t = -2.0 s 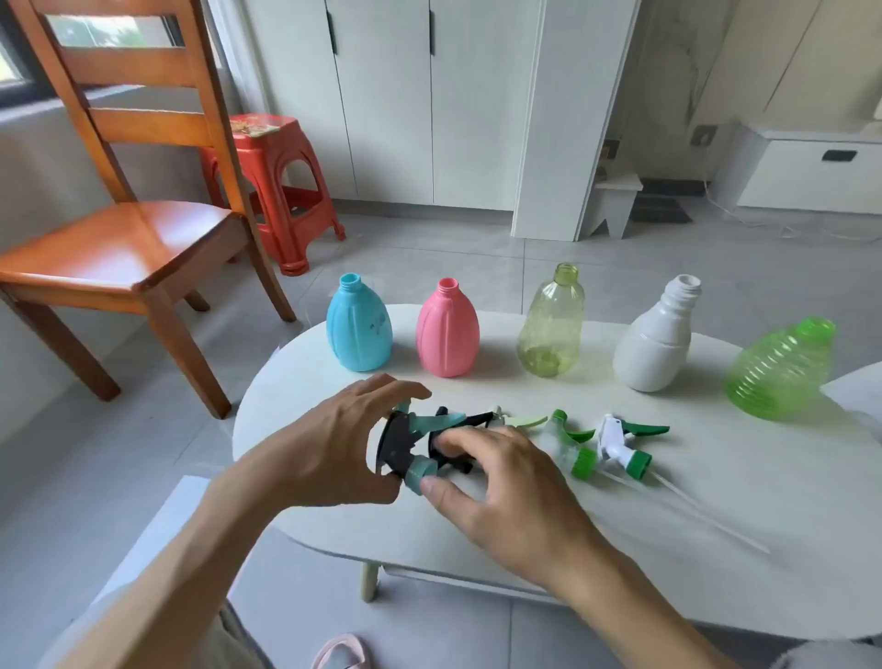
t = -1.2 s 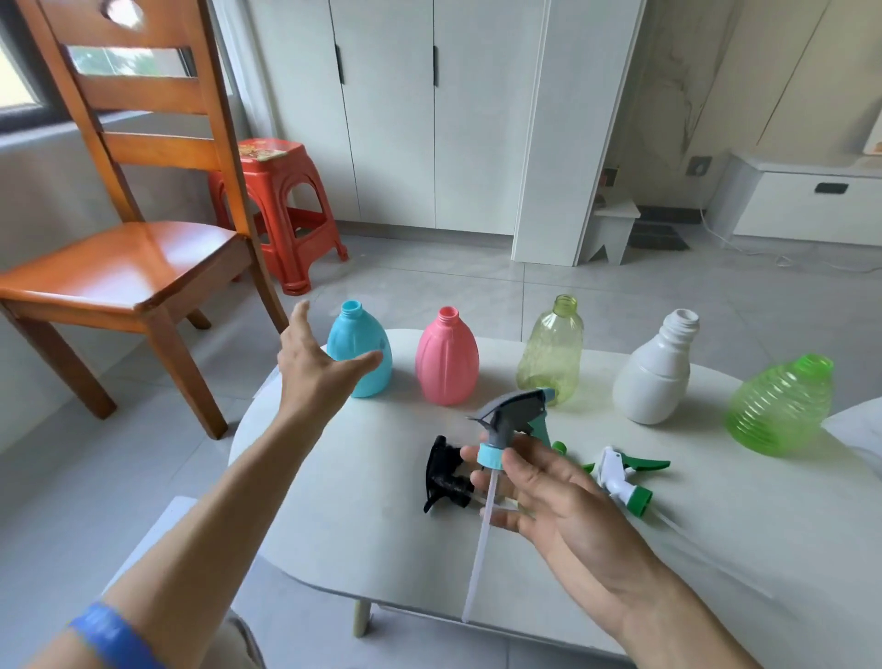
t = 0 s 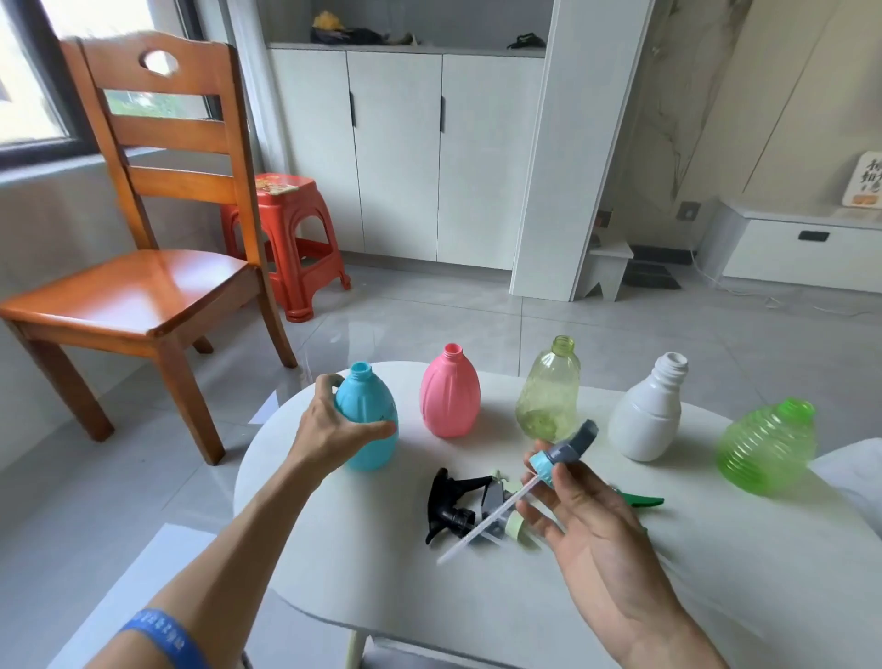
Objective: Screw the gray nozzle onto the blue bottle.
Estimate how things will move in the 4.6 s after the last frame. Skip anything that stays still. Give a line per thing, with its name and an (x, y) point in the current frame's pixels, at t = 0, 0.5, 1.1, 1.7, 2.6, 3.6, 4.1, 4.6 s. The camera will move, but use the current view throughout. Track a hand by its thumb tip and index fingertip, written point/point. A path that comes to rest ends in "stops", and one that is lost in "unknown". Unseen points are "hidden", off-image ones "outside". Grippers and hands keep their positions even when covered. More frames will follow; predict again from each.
blue plastic bottle: (367, 415) (448, 435) (490, 459) (512, 485) (508, 506) (521, 518) (526, 515) (528, 493)
gray spray nozzle with blue collar: (569, 447) (687, 416) (653, 418) (587, 431) (586, 448) (605, 411) (604, 421) (614, 432)
left hand: (396, 424)/(352, 386) (453, 480)/(453, 395) (499, 506)/(498, 418) (527, 538)/(525, 435) (544, 528)/(515, 464) (525, 581)/(525, 471) (535, 570)/(528, 467) (528, 551)/(504, 442)
right hand: (552, 474)/(529, 450) (659, 433)/(643, 395) (615, 449)/(594, 412) (558, 461)/(540, 428) (522, 475)/(526, 455) (583, 441)/(570, 437) (582, 433)/(564, 436) (577, 443)/(568, 443)

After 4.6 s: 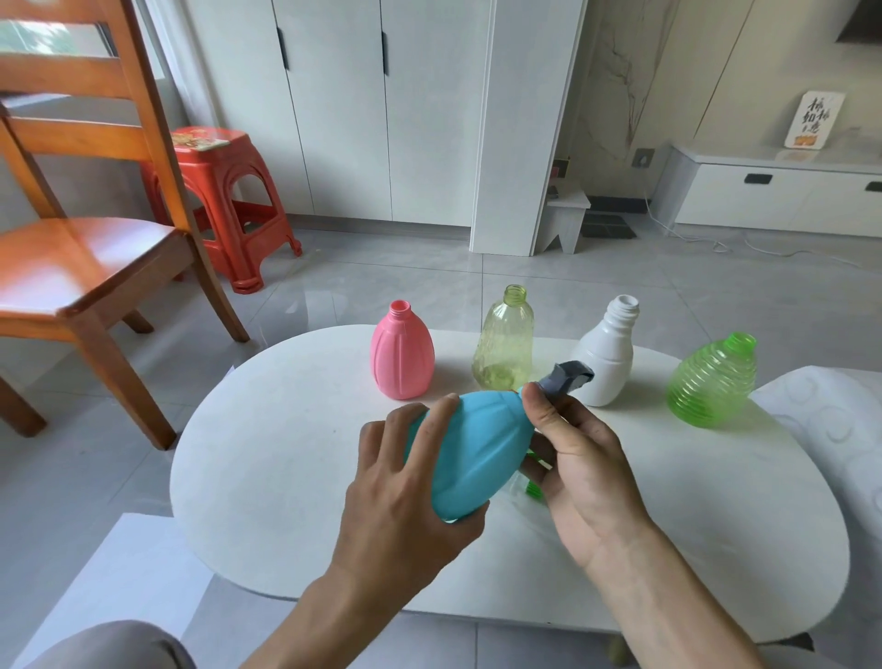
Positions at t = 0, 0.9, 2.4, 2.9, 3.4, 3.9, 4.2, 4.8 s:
blue plastic bottle: (477, 450) (493, 460) (495, 470) (489, 504) (504, 498) (501, 494) (447, 467) (311, 348)
gray spray nozzle with blue collar: (562, 379) (578, 349) (557, 351) (541, 363) (552, 368) (547, 370) (500, 360) (302, 278)
left hand: (482, 507)/(451, 400) (512, 522)/(485, 409) (518, 545)/(485, 417) (500, 547)/(511, 454) (511, 550)/(507, 454) (511, 547)/(502, 447) (488, 512)/(458, 415) (335, 374)/(295, 321)
right hand: (525, 394)/(517, 394) (529, 388)/(504, 370) (531, 392)/(509, 394) (524, 397)/(486, 401) (513, 397)/(495, 410) (511, 394)/(494, 407) (470, 403)/(457, 390) (474, 440)/(470, 427)

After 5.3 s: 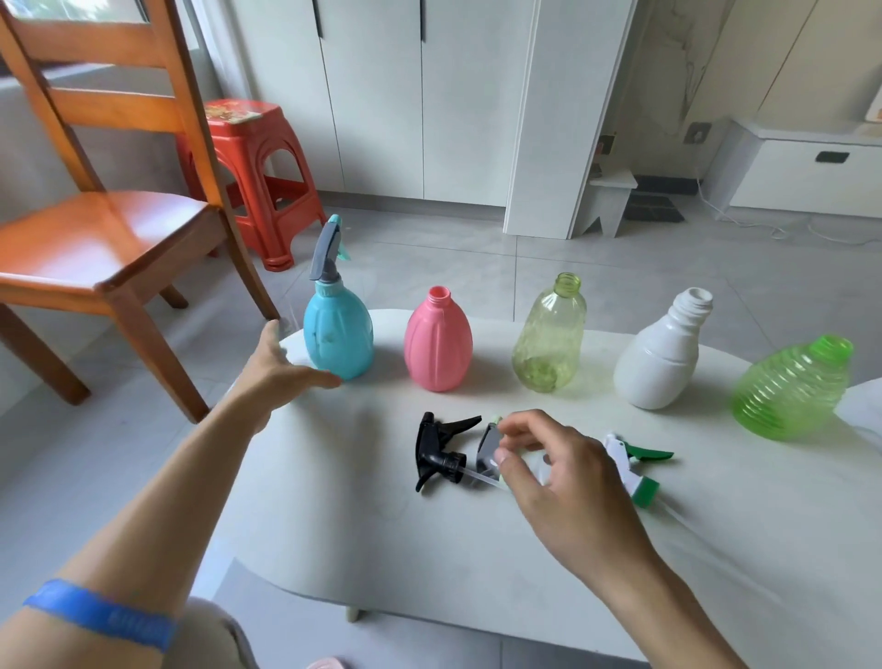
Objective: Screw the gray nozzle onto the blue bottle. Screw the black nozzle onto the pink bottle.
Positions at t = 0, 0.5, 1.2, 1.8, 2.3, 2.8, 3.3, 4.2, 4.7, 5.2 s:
pink plastic bottle: (438, 342) (438, 342) (440, 332) (443, 366) (483, 406) (500, 406) (514, 428) (533, 456) (541, 444) (546, 459)
black spray nozzle: (437, 450) (445, 415) (716, 339) (783, 308) (692, 323) (730, 327) (602, 337) (611, 353) (639, 344) (638, 337)
left hand: (332, 384)/(278, 327) (383, 366)/(373, 340) (468, 358)/(417, 307) (453, 425)/(422, 327) (495, 466)/(462, 358) (511, 471)/(478, 361) (538, 497)/(508, 387) (568, 507)/(528, 404) (577, 498)/(539, 402) (580, 505)/(553, 399)
right hand: (493, 453)/(489, 434) (458, 440)/(452, 410) (687, 369)/(673, 347) (732, 341)/(722, 322) (649, 373)/(632, 338) (674, 366)/(658, 340) (579, 387)/(560, 353) (581, 385)/(566, 376) (577, 385)/(556, 366) (598, 369)/(553, 361)

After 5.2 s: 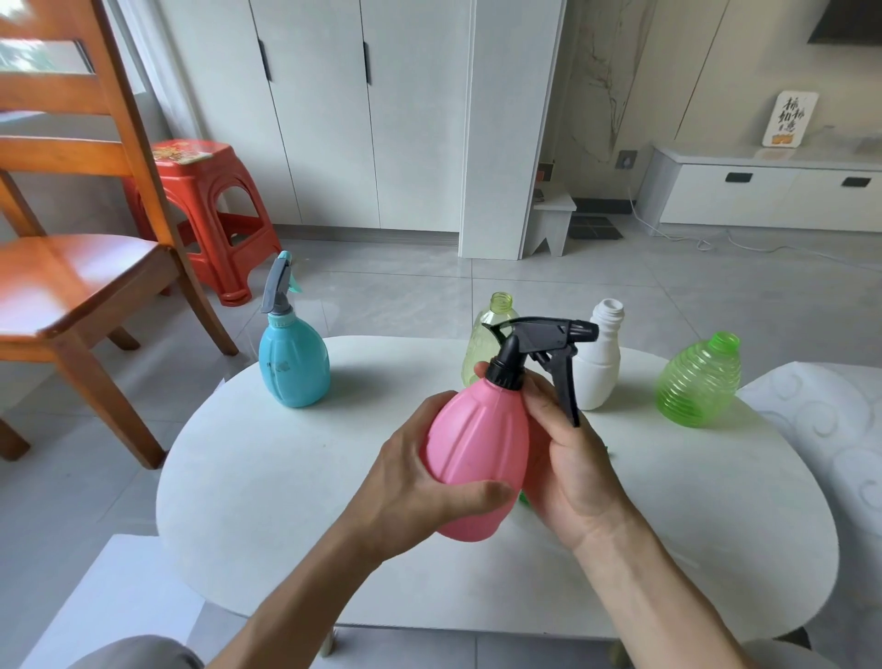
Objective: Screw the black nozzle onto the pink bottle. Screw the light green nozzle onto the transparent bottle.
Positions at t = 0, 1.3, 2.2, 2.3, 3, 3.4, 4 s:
pink plastic bottle: (477, 457) (483, 498) (494, 448) (497, 448) (438, 367) (393, 357) (395, 360)
black spray nozzle: (539, 343) (526, 358) (536, 344) (543, 346) (444, 285) (390, 289) (388, 291)
left hand: (506, 494)/(483, 404) (490, 518)/(509, 444) (529, 507)/(490, 406) (539, 506)/(489, 395) (470, 398)/(420, 329) (416, 370)/(375, 317) (418, 395)/(373, 340)
right hand: (519, 374)/(484, 371) (529, 386)/(479, 385) (519, 374)/(511, 374) (515, 374)/(513, 375) (491, 401)/(497, 374) (542, 387)/(544, 383) (461, 515)/(453, 494)

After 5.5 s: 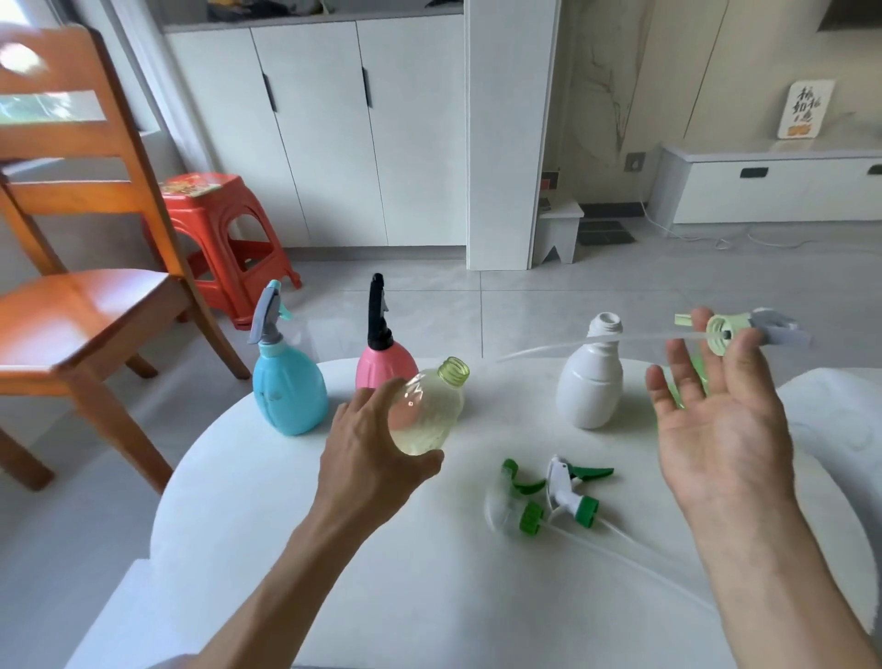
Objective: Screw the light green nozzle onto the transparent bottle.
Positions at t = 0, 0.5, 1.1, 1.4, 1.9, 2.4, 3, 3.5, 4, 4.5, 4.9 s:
transparent yellowish bottle: (426, 410) (434, 426) (477, 430) (482, 432) (482, 439) (482, 490) (487, 462) (488, 458) (490, 465) (491, 465) (489, 477)
light green and gray spray nozzle: (755, 330) (725, 335) (553, 345) (569, 333) (538, 341) (543, 336) (559, 364) (551, 347) (575, 356) (569, 345) (551, 324)
left hand: (442, 457)/(408, 378) (436, 468)/(417, 388) (491, 480)/(468, 394) (499, 485)/(476, 399) (498, 491)/(473, 401) (511, 504)/(503, 469) (519, 496)/(489, 422) (528, 482)/(505, 415) (529, 495)/(501, 430) (527, 485)/(512, 421) (521, 487)/(521, 456)
right hand: (750, 326)/(723, 317) (710, 334)/(687, 324) (533, 379)/(517, 356) (545, 371)/(529, 343) (524, 385)/(504, 360) (543, 384)/(513, 368) (522, 396)/(527, 383) (535, 369)/(512, 358) (527, 384)/(530, 375) (527, 382)/(519, 359) (543, 371)/(502, 358)

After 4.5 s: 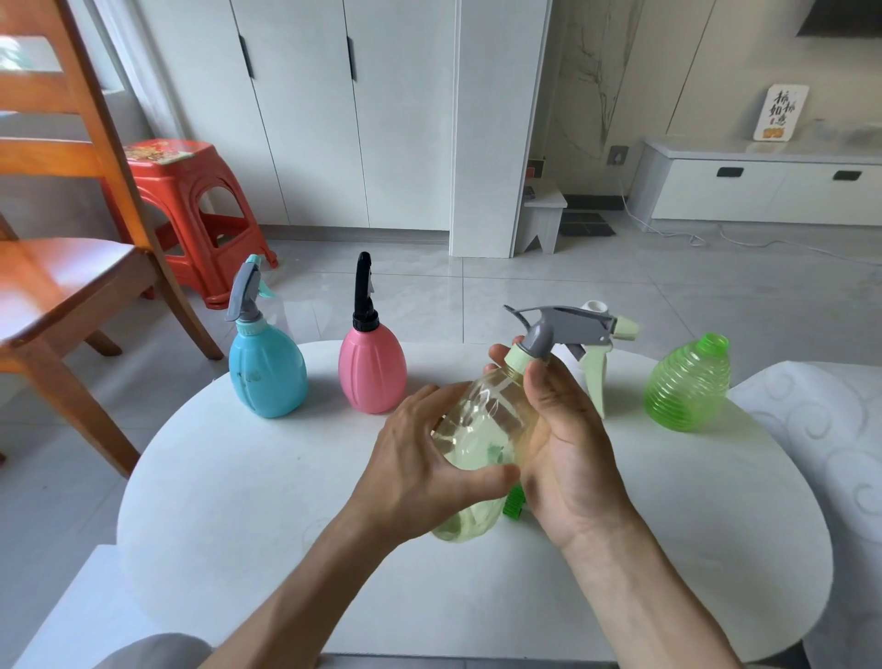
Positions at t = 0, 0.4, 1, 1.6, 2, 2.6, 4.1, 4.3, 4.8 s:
transparent yellowish bottle: (481, 450) (480, 462) (469, 496) (453, 532) (475, 515) (480, 489) (499, 476) (497, 482) (495, 499)
light green and gray spray nozzle: (566, 330) (548, 309) (557, 328) (566, 339) (590, 329) (553, 324) (545, 327) (549, 325) (545, 320)
left hand: (517, 470)/(503, 406) (513, 472)/(512, 441) (492, 485)/(504, 469) (476, 533)/(543, 493) (493, 482)/(508, 489) (497, 515)/(511, 466) (529, 512)/(510, 435) (526, 515)/(517, 449) (510, 519)/(522, 463)
right hand: (522, 366)/(513, 343) (538, 356)/(495, 342) (537, 359)/(500, 363) (531, 371)/(491, 375) (553, 353)/(515, 357) (540, 356)/(507, 369) (527, 370)/(529, 373) (546, 355)/(528, 355) (557, 372)/(535, 349)

